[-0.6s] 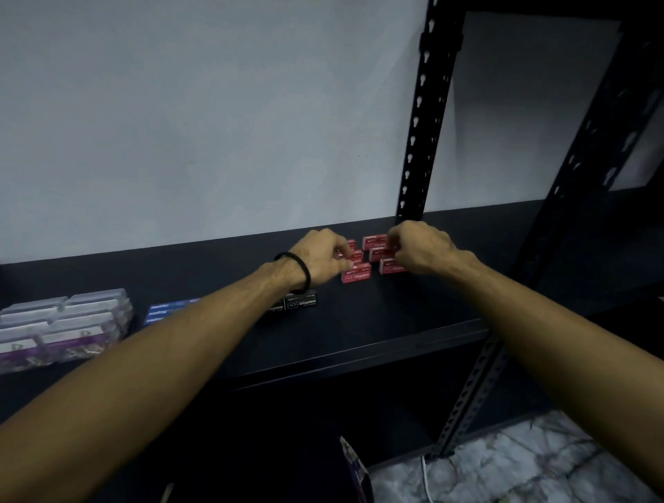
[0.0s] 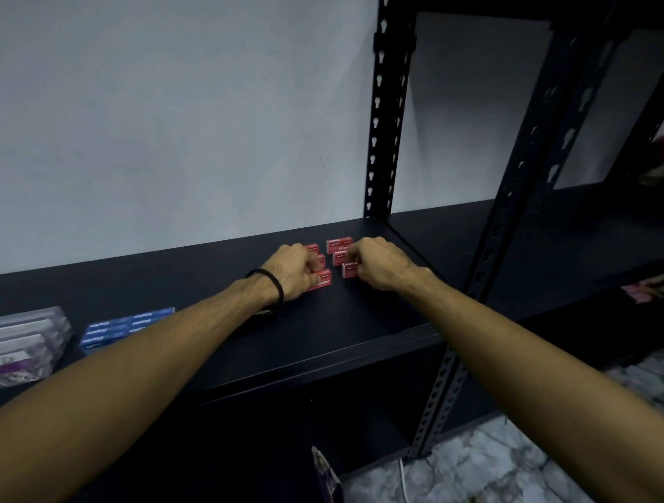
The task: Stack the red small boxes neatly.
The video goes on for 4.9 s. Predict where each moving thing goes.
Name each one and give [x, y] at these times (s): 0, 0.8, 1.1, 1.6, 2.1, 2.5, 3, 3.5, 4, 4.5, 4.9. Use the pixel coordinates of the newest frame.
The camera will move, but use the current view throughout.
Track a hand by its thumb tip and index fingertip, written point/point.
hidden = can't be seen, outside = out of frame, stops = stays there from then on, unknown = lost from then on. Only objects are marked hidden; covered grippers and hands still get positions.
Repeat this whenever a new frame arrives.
small red staple box: [321, 279] [320, 290] [321, 290] [314, 293] stops
small red staple box: [351, 270] [340, 286] stops
small red staple box: [321, 261] [321, 261] [321, 261] [321, 261] [315, 264] [317, 263] [317, 263] [313, 277] [314, 283] stops
small red staple box: [341, 257] [341, 257] [341, 257] [341, 257] [342, 257] [337, 259] [335, 259] [337, 271] [338, 277] stops
left hand: [318, 277]/[317, 271] [319, 288]/[318, 283] [319, 288]/[318, 283] [313, 246]/[305, 246] [313, 253]/[309, 252] [314, 257]/[312, 257] [315, 259]/[316, 258] [317, 267]/[317, 274] [317, 277]/[318, 282] [319, 275]/[317, 281] [302, 236]/[306, 237]
right hand: [356, 267]/[348, 267] [345, 281]/[333, 279] [344, 281]/[333, 278] [350, 248]/[343, 240] [353, 243]/[341, 242] [346, 247]/[331, 251] [342, 248]/[327, 254] [338, 259]/[327, 268] [337, 267]/[328, 277] [339, 268]/[328, 277] [345, 241]/[334, 238]

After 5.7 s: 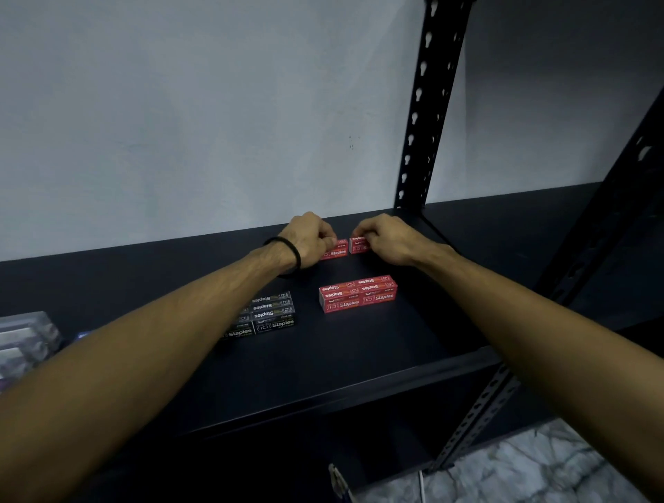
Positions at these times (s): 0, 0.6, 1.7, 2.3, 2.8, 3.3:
small red staple box: [336, 249] [334, 255] [342, 279] stops
small red staple box: [359, 245] [361, 250] [367, 274] stops
left hand: [334, 238]/[336, 241] [333, 242]/[337, 248] [332, 275]/[338, 284] [350, 271]/[345, 282] [348, 307]/[346, 280] [347, 306]/[345, 280]
right hand: [369, 233]/[352, 239] [362, 238]/[354, 245] [368, 266]/[360, 276] [370, 273]/[359, 278] [382, 303]/[359, 276] [382, 301]/[359, 275]

